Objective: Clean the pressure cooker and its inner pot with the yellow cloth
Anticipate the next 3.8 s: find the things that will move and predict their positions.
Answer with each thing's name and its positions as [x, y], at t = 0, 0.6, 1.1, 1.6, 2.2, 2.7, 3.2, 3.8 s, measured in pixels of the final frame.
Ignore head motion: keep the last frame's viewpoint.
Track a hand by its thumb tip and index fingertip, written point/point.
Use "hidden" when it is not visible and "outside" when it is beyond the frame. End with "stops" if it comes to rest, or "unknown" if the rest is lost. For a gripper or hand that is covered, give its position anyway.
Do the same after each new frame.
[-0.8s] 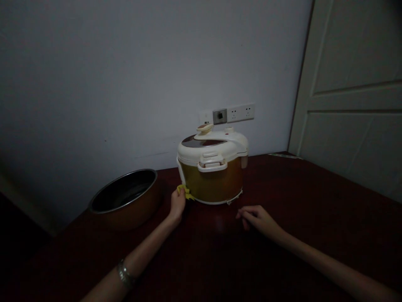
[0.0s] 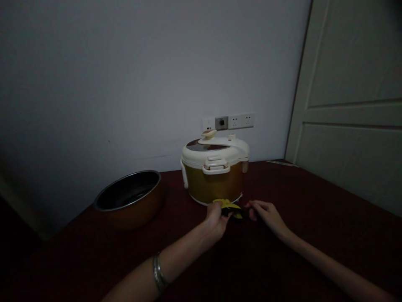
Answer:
yellow cloth: [229, 209] [236, 220] [245, 195] [231, 200] [233, 199] [226, 213] [232, 211] [235, 219]
left hand: [222, 203]/[222, 198] [229, 207]/[235, 209] [215, 203]/[224, 211] [204, 203]/[209, 209] [206, 204]/[211, 210] [222, 220]/[228, 239] [245, 277]/[239, 284] [252, 278]/[244, 286]
right hand: [250, 201]/[246, 208] [248, 228]/[238, 213] [245, 200]/[246, 198] [232, 208]/[232, 204] [239, 210]/[234, 200] [236, 223]/[227, 218] [243, 216]/[232, 205] [236, 230]/[231, 215]

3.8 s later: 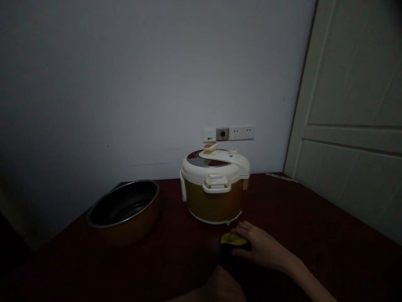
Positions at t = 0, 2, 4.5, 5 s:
gold and white pressure cooker: [215, 186] [212, 181] [212, 175] [209, 182]
hinged white cooker lid: [215, 164] [214, 170] [212, 160] [208, 160]
left hand: outside [207, 149]/[205, 153] [194, 155]/[193, 155] [179, 165]/[177, 165]

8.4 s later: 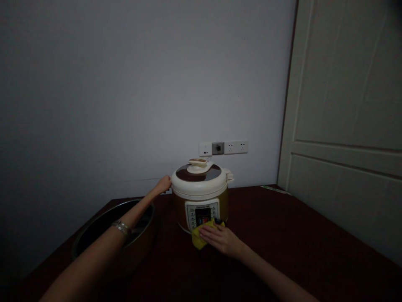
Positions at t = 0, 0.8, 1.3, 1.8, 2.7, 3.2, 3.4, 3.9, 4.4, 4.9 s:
yellow cloth: [205, 233] [204, 208] [168, 183] [187, 178] [232, 175] [226, 165] [235, 175] [237, 222] [241, 255] [241, 255]
left hand: [172, 183]/[173, 185] [164, 177]/[163, 171] [153, 175]/[156, 168] [159, 181]/[162, 175] [169, 181]/[171, 180] stops
right hand: [212, 240]/[200, 235] [209, 215]/[196, 207] [168, 184]/[168, 184] [191, 181]/[187, 175] [231, 174]/[230, 172] [225, 165]/[225, 168] [232, 172]/[232, 175] [238, 225]/[232, 220] [211, 181]/[204, 176] [189, 166]/[188, 160]

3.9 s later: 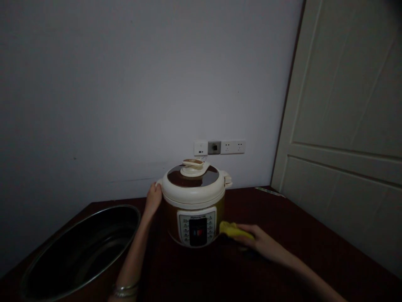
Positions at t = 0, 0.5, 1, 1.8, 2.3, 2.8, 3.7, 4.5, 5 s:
yellow cloth: [235, 233] [240, 272] [240, 272] [240, 272] [240, 272] [240, 272] [240, 272] [231, 206] [229, 179]
hinged white cooker lid: [193, 180] [193, 180] [193, 181] [198, 166] [234, 143] [250, 146] [254, 148] stops
right hand: [237, 237]/[229, 229] [209, 188]/[200, 181] [183, 168]/[181, 160] [194, 149]/[190, 145] [241, 134]/[238, 134] [263, 142]/[260, 140] [253, 225]/[249, 222] [243, 218]/[233, 199] [229, 188]/[220, 179]

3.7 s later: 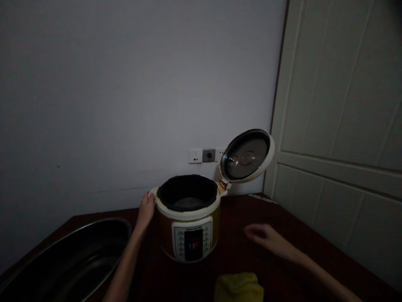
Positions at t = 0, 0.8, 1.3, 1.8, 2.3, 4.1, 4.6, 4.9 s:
yellow cloth: [239, 288] [227, 216] [224, 187] [224, 188] [229, 201] [247, 237] [269, 263] [269, 263]
right hand: [250, 234]/[245, 232] [239, 227]/[229, 208] [225, 196]/[216, 187] [224, 197]/[219, 196] [227, 200]/[225, 201] [248, 228]/[242, 223] [239, 257]/[236, 251] [162, 271]/[160, 251]

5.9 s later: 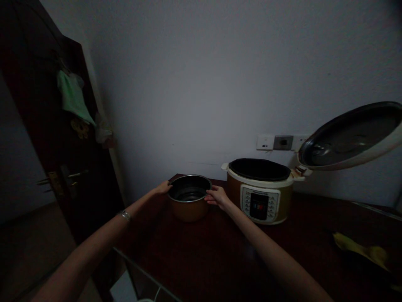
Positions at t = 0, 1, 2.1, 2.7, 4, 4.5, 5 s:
yellow cloth: [362, 253] [362, 253] [362, 253] [362, 253] [360, 253] [354, 205] [271, 271]
inner pot with dark interior: [190, 197] [231, 241] [284, 270] [285, 272] [280, 270] stops
left hand: [175, 187]/[175, 190] [198, 206]/[189, 209] [244, 233]/[229, 240] [246, 240]/[231, 243] [259, 211]/[247, 216] [258, 211]/[253, 216] [261, 208]/[255, 214]
right hand: [206, 190]/[206, 187] [278, 226]/[272, 214] [342, 258]/[328, 241] [341, 262]/[328, 243] [361, 253]/[374, 260] [370, 206]/[358, 195] [295, 288]/[269, 270]

